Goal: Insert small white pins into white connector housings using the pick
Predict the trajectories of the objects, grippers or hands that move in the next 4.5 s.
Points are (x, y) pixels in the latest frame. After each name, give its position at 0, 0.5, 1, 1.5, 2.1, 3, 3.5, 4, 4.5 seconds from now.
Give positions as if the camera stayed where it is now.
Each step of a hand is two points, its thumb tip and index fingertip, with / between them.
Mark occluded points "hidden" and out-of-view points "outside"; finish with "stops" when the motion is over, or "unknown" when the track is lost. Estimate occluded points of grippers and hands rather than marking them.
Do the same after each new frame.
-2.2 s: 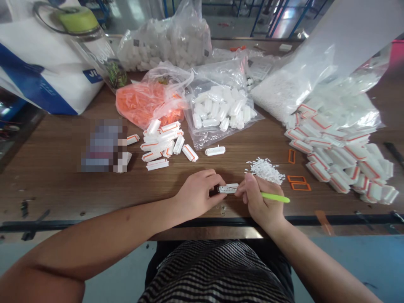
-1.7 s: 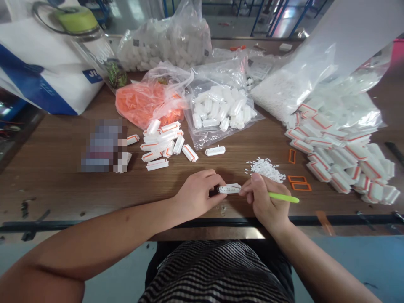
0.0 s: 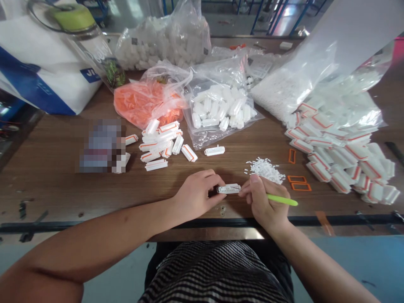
green-handled pick: (272, 197) (272, 197) (269, 195) (275, 195) (272, 195) (274, 199) (272, 199) (268, 198) (270, 206)

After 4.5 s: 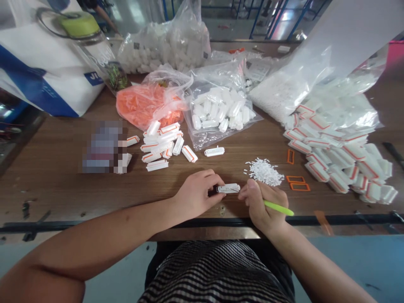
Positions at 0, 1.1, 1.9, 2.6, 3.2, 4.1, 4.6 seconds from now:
green-handled pick: (268, 205) (276, 199) (273, 199) (268, 194) (268, 194) (270, 195) (277, 193)
right hand: (249, 182)/(240, 199) (256, 177)/(244, 197) (253, 179)/(243, 198) (249, 176)/(241, 197) (249, 174)/(241, 195) (251, 176)/(242, 197) (255, 173)/(244, 193)

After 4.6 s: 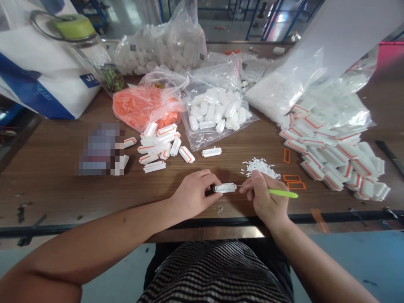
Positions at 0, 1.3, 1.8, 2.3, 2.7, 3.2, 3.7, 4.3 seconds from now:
green-handled pick: (273, 192) (267, 193) (270, 195) (269, 196) (268, 195) (269, 195) (269, 195) (264, 192)
left hand: (221, 192)/(221, 189) (222, 192)/(221, 189) (221, 191)/(221, 189) (199, 157)/(199, 162) (91, 140)/(103, 135) (71, 132)/(87, 126) (226, 197)/(225, 183) (228, 191)/(230, 184)

